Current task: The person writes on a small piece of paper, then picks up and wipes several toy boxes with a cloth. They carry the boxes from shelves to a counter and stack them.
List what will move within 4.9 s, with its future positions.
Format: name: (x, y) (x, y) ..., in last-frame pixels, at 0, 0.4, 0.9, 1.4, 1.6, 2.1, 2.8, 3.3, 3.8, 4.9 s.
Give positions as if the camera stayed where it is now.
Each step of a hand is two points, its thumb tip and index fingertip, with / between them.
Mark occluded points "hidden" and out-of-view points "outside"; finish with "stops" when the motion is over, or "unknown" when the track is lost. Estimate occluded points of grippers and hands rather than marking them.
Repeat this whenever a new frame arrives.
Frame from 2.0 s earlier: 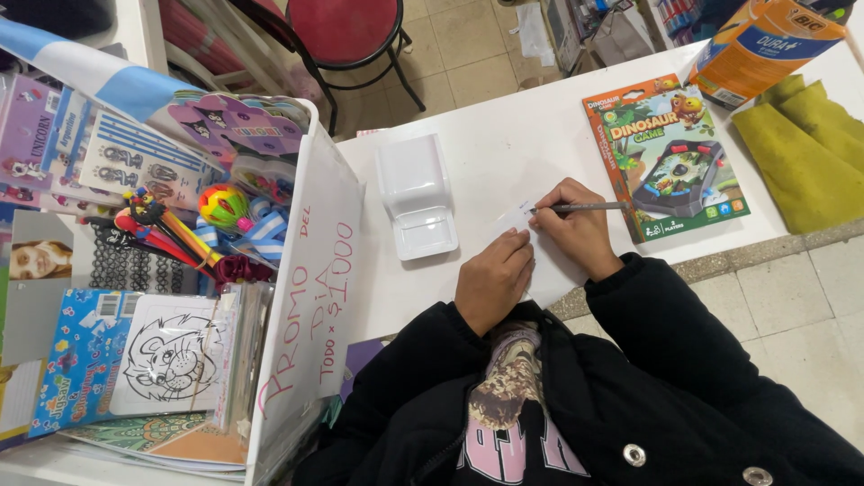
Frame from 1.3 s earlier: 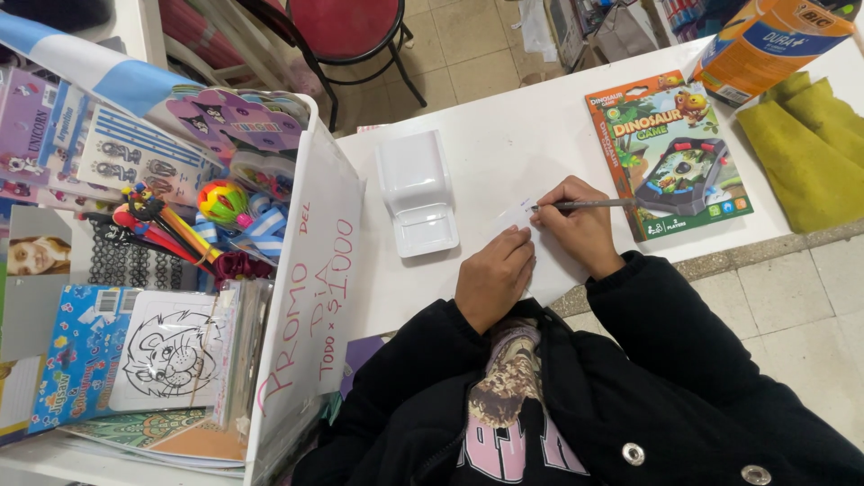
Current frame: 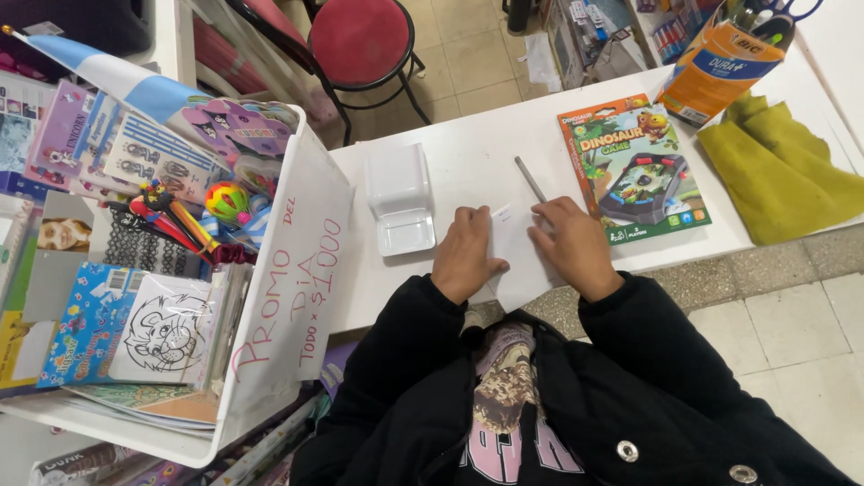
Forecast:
white label sheet: (520, 259) (521, 265) (522, 257) (525, 248) (526, 244) (524, 241) (501, 241) stops
small white price sticker: (502, 213) (506, 226) (522, 221) (540, 205) (544, 203) hidden hidden hidden outside outside
Dinosaur Game box: (636, 169) (636, 169) (636, 169) (636, 169) (636, 169) (635, 173) (612, 167) (588, 219) (705, 286) outside
left hand: (506, 267)/(482, 208) (510, 277)/(490, 226) (516, 223)/(517, 217) (532, 206)/(524, 166) (533, 200)/(526, 164) (583, 225)/(577, 186) (579, 209)/(564, 180) (579, 204)/(567, 180) (717, 279)/(706, 241) outside
right hand: (535, 231)/(536, 211) (529, 239)/(537, 220) (542, 231)/(541, 213) (548, 213)/(552, 197) (556, 208)/(560, 199) (589, 221)/(601, 170) (613, 227)/(676, 140) (668, 252)/(682, 178) outside outside

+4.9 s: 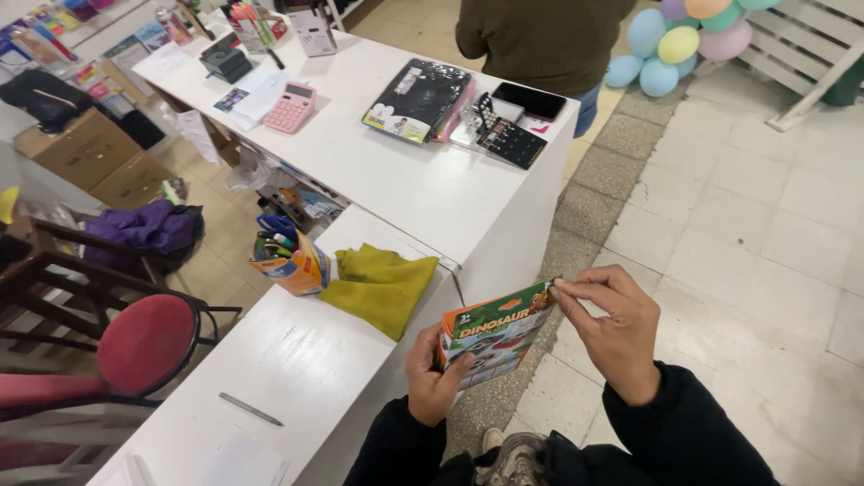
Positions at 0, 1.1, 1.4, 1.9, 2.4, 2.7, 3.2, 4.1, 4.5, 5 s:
small white price sticker: (551, 285) (519, 314) (508, 341) (409, 374) (255, 409) (233, 391) hidden hidden hidden hidden
Dinosaur Game box: (497, 337) (477, 375) (468, 403) (382, 457) outside (217, 483) (188, 451) (257, 417) (211, 423) (266, 402)
olive-green cloth: (381, 285) (381, 285) (381, 285) (381, 285) (381, 285) (381, 285) (381, 285) (287, 395) (268, 411) (308, 389)
left hand: (470, 353)/(455, 323) (452, 401)/(431, 374) (439, 427)/(419, 399) (355, 483)/(336, 459) outside outside (229, 468)/(130, 485) (241, 445)/(244, 423) (209, 468)/(210, 434) (264, 429)/(262, 405)
right hand: (557, 292)/(562, 278) (524, 319)/(527, 309) (512, 343)/(506, 320) (409, 370)/(400, 353) (254, 399)/(245, 381) (246, 390)/(235, 366) (259, 474)/(243, 413) (289, 453)/(254, 426) (263, 465)/(222, 447) (308, 437)/(264, 417)

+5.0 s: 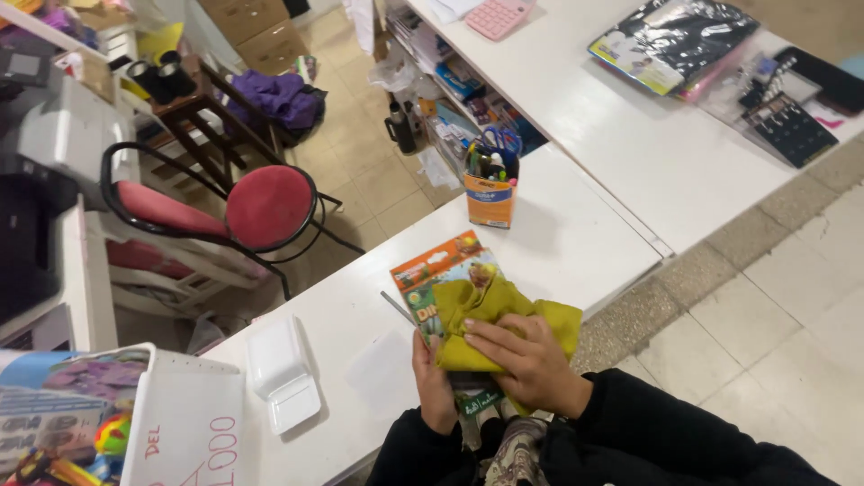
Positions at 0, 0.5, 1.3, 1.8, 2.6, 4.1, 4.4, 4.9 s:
Dinosaur Game box: (456, 317) (520, 282) (643, 183) (634, 183) (643, 175) (642, 154) (642, 154) hidden
olive-green cloth: (499, 321) (607, 280) (773, 157) (727, 143) (772, 184) (727, 175) hidden hidden
left hand: (448, 342)/(444, 317) (515, 288)/(513, 272) (652, 177)/(616, 153) (692, 230)/(675, 192) (682, 238)/(665, 193) outside outside outside
right hand: (498, 369)/(470, 335) (615, 310)/(602, 266) (757, 159)/(761, 130) (684, 168)/(664, 148) (721, 200)/(705, 182) outside outside outside

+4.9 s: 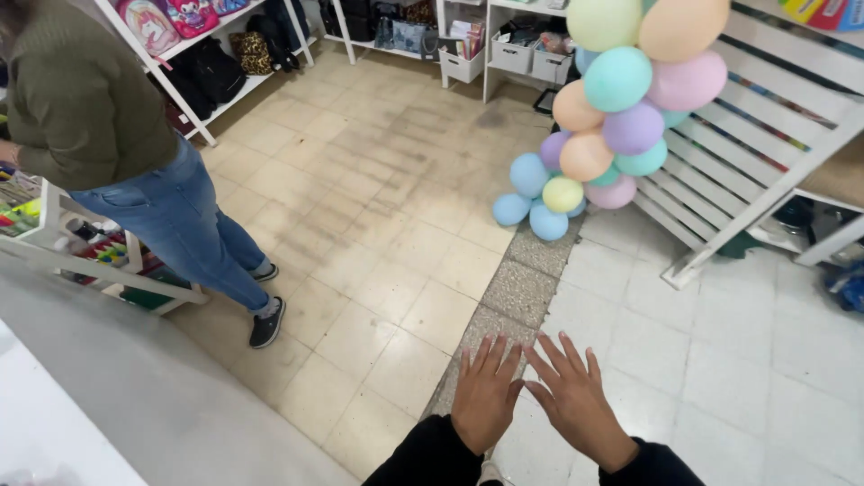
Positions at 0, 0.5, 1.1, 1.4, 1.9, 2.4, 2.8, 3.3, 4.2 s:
left hand: (519, 388)/(517, 350) (473, 169)/(466, 150) (383, 52)/(372, 41) (359, 20)/(352, 8) outside outside outside outside outside
right hand: (530, 388)/(525, 345) (488, 173)/(480, 147) (396, 51)/(382, 37) (366, 17)/(357, 7) outside outside outside outside outside

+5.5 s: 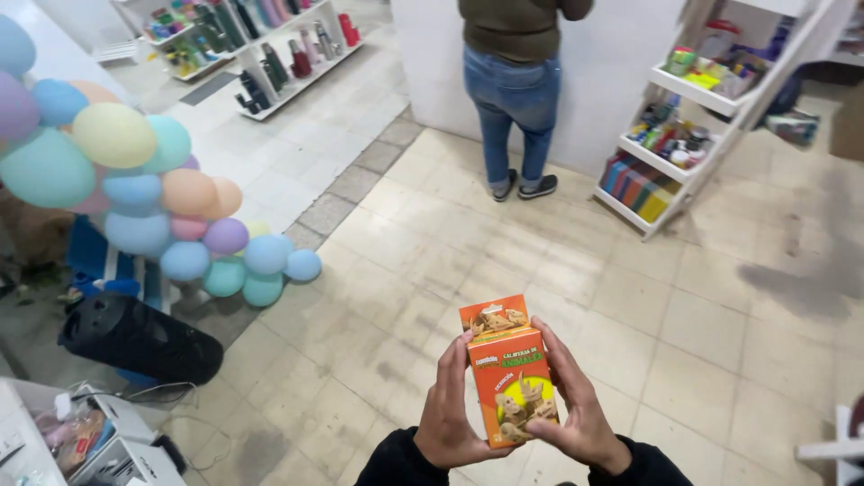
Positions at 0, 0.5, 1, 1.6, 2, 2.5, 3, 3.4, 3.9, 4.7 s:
small orange animal toy box: (509, 374) (412, 195) (348, 114) (308, 34) outside outside outside outside outside outside
left hand: (522, 440)/(460, 341) (424, 221)/(365, 165) (357, 120)/(312, 89) (306, 34)/(289, 25) outside outside outside outside outside outside
right hand: (525, 426)/(544, 325) (430, 216)/(417, 148) (357, 119)/(350, 79) (310, 20)/(315, 10) outside outside outside outside outside outside

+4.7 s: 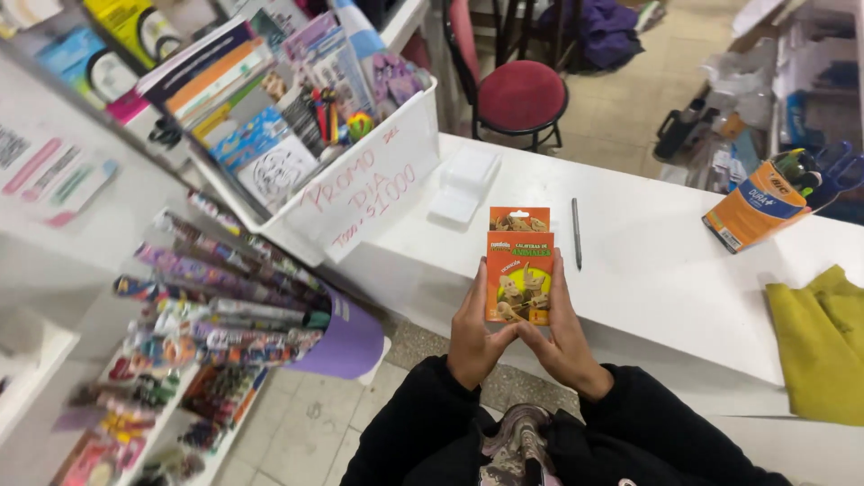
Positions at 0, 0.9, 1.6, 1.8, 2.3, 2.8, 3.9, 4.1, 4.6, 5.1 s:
small orange animal toy box: (520, 267) (516, 216) (530, 227) (530, 227) hidden hidden hidden hidden hidden hidden
left hand: (526, 327)/(481, 262) (501, 260)/(505, 217) (630, 422)/(666, 387) outside outside outside outside outside outside outside
right hand: (518, 323)/(561, 254) (497, 243)/(540, 211) (629, 413)/(680, 390) outside outside outside unknown

